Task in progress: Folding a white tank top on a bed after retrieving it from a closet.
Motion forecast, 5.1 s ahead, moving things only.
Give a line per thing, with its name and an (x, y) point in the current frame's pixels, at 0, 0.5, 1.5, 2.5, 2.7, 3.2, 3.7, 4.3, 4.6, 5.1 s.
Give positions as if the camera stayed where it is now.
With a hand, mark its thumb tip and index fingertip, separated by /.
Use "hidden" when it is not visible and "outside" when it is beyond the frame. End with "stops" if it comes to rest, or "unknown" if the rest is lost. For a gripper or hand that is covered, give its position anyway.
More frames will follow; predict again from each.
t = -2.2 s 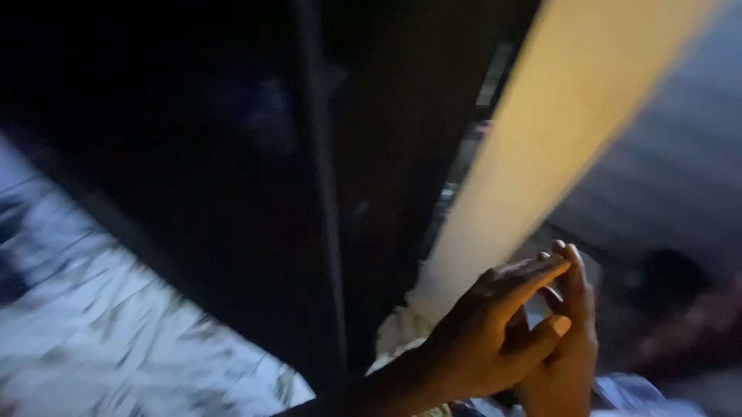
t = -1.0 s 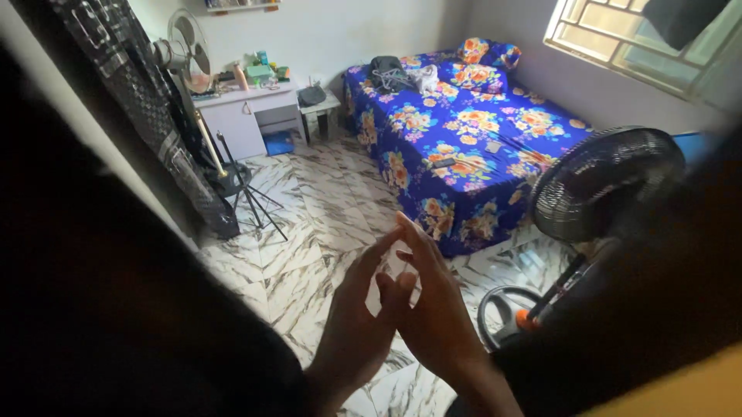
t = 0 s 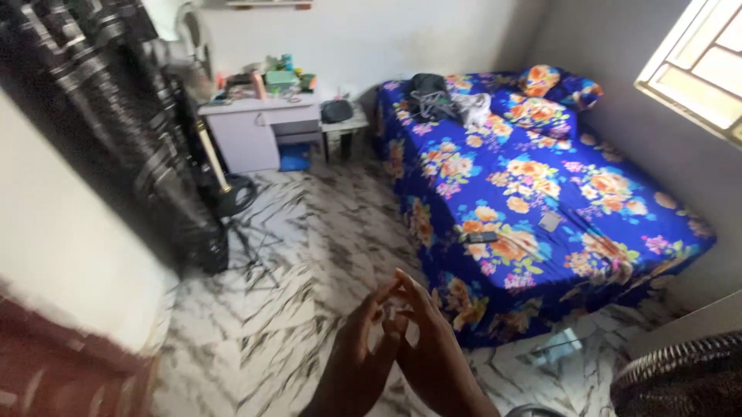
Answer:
left hand: (402, 320)/(391, 284) (370, 180)/(371, 162) (400, 58)/(403, 55) (433, 40)/(441, 41) (442, 49)/(449, 49) (444, 75)/(448, 76) (435, 102)/(438, 102) (433, 104)/(437, 103) (429, 99)/(430, 101) (425, 102)/(426, 103)
right hand: (387, 326)/(399, 270) (366, 194)/(378, 160) (395, 74)/(406, 56) (430, 52)/(444, 44) (438, 58)/(452, 49) (442, 81)/(449, 78) (437, 103)/(443, 106) (436, 116)/(439, 120) (434, 106)/(438, 108) (466, 114)/(469, 118)

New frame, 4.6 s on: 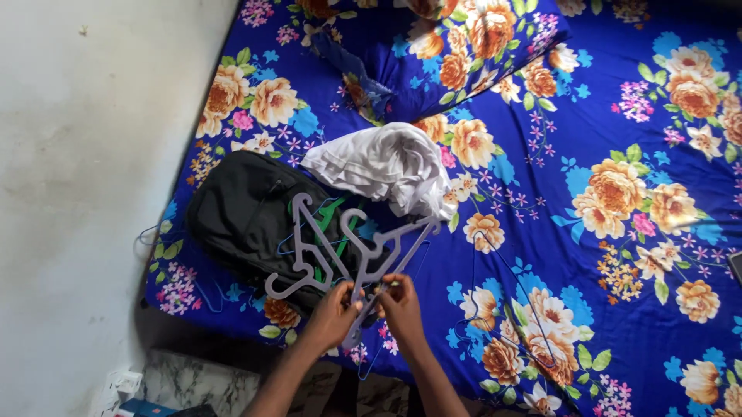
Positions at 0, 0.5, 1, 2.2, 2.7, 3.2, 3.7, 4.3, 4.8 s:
white tank top: (385, 166) (385, 166) (388, 172) (339, 198) (237, 242) (324, 204) (381, 227) (445, 287) (568, 261)
crumpled white garment: hidden hidden hidden (370, 275) (390, 261) stops
grey plastic hangers: (377, 264) (367, 267) (361, 259) (354, 298) stops
left hand: (361, 304)/(359, 293) (357, 310)/(354, 300) (349, 283)/(340, 262) (212, 151)/(243, 114) outside (275, 167)/(266, 158) (339, 175)/(340, 145) (432, 265)/(423, 206) (471, 184)/(455, 169)
right hand: (381, 291)/(386, 279) (423, 205)/(430, 203) (411, 222)/(416, 223) (411, 266)/(406, 240) (541, 227)/(521, 215) (541, 198)/(523, 179) (424, 247)/(424, 220) (529, 254)/(506, 216) outside

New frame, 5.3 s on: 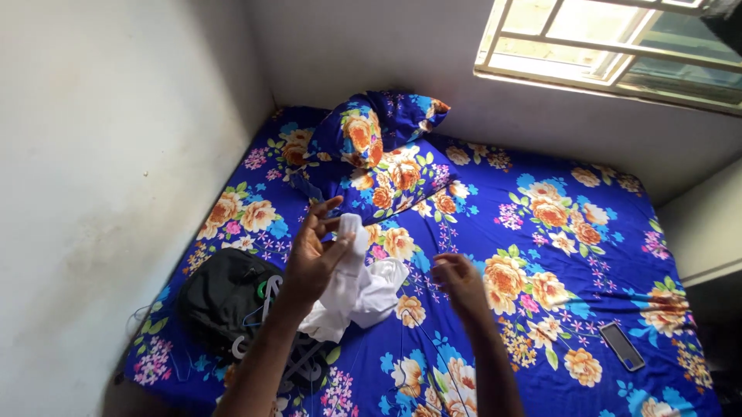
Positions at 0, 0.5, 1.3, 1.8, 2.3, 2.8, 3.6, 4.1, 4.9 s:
white tank top: (344, 272) (372, 275) (404, 288) (465, 328) (518, 339) (533, 307) (544, 339) (541, 313) (574, 326)
left hand: (349, 236)/(342, 204) (355, 250)/(339, 207) (348, 246)/(355, 216) (410, 263)/(398, 208) (471, 268)/(463, 219) (480, 240)/(481, 221) (528, 228)/(543, 232) (595, 272)/(610, 239) (594, 282)/(600, 266)
right hand: (442, 261)/(437, 260) (396, 290)/(387, 297) (513, 293)/(512, 282) (556, 298)/(606, 235) (613, 284)/(613, 270) (633, 274)/(638, 262) (683, 284)/(659, 280) (599, 255)/(575, 235) (616, 271)/(595, 260)

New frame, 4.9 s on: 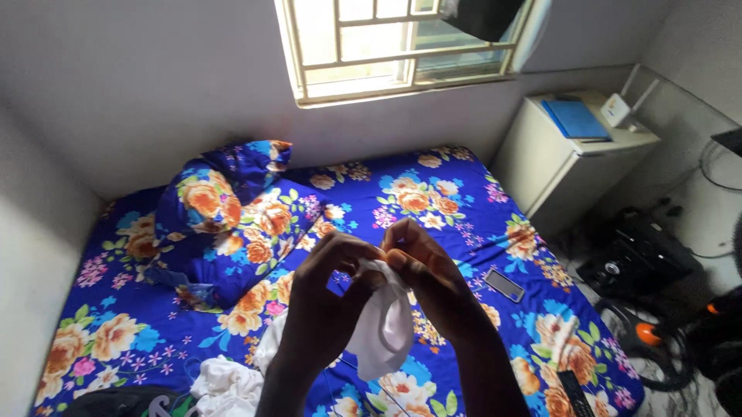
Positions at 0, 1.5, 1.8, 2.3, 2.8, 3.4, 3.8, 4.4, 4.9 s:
white tank top: (383, 322) (429, 334) (409, 341) (396, 315) (388, 275) (366, 295) (376, 276) (364, 280) (376, 278)
left hand: (380, 277)/(377, 261) (430, 286)/(419, 274) (413, 282)/(404, 275) (405, 314)/(396, 276) (386, 290)/(390, 278) (361, 284)/(354, 263) (359, 274)/(364, 260) (314, 257)/(331, 252) (358, 278)/(361, 266)
right hand: (397, 257)/(388, 252) (438, 281)/(435, 253) (418, 298)/(411, 277) (397, 271)/(389, 253) (407, 242)/(400, 223) (387, 256)/(374, 252) (382, 262)/(378, 235) (400, 239)/(384, 234) (396, 248)/(393, 229)

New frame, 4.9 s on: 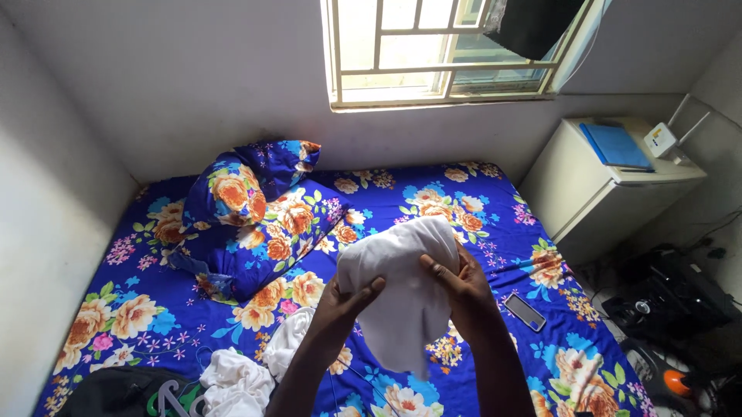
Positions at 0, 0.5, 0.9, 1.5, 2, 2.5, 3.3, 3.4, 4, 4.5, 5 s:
white tank top: (400, 290) (392, 298) (392, 292) (393, 296) (372, 284) (373, 300) (379, 306) (379, 317) (392, 293) (395, 307) (372, 288)
left hand: (382, 287)/(384, 275) (345, 265)/(363, 264) (336, 275)/(346, 263) (383, 284)/(384, 276) (362, 268)/(362, 261) (362, 268)/(361, 261) (365, 303)/(354, 291) (365, 299)/(359, 291) (390, 292)/(384, 285) (377, 302)/(377, 287) (333, 272)/(333, 257)
right hand: (424, 261)/(422, 241) (437, 250)/(424, 231) (431, 257)/(425, 236) (435, 254)/(420, 239) (427, 264)/(426, 228) (418, 272)/(414, 240) (418, 283)/(420, 243) (419, 286)/(418, 248) (421, 278)/(425, 259) (412, 268)/(407, 272) (456, 264)/(449, 260)

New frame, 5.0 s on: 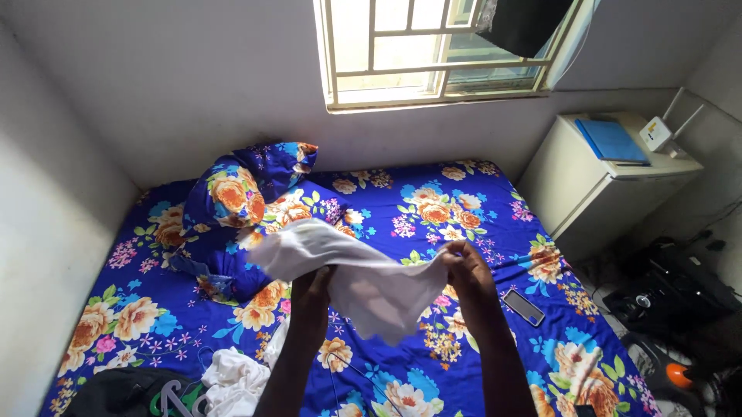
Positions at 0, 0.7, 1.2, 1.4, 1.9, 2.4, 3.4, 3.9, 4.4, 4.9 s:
white tank top: (365, 281) (379, 301) (397, 295) (396, 304) (400, 339) (406, 363) (438, 374) (462, 316) (429, 332) (428, 331)
left hand: (327, 267)/(328, 253) (352, 267)/(340, 236) (341, 288)/(358, 271) (366, 307)/(381, 310) (367, 312)/(366, 295) (365, 326)/(366, 307) (344, 331)/(348, 309) (406, 249)/(402, 247) (396, 269)/(382, 257) (385, 323)/(380, 327)
right hand: (447, 256)/(440, 253) (423, 252)/(418, 244) (460, 253)/(444, 247) (447, 273)/(438, 265) (481, 298)/(472, 289) (499, 313)/(501, 327) (606, 344)/(606, 327) (503, 240)/(502, 241) (450, 262)/(454, 251) (457, 315)/(464, 315)

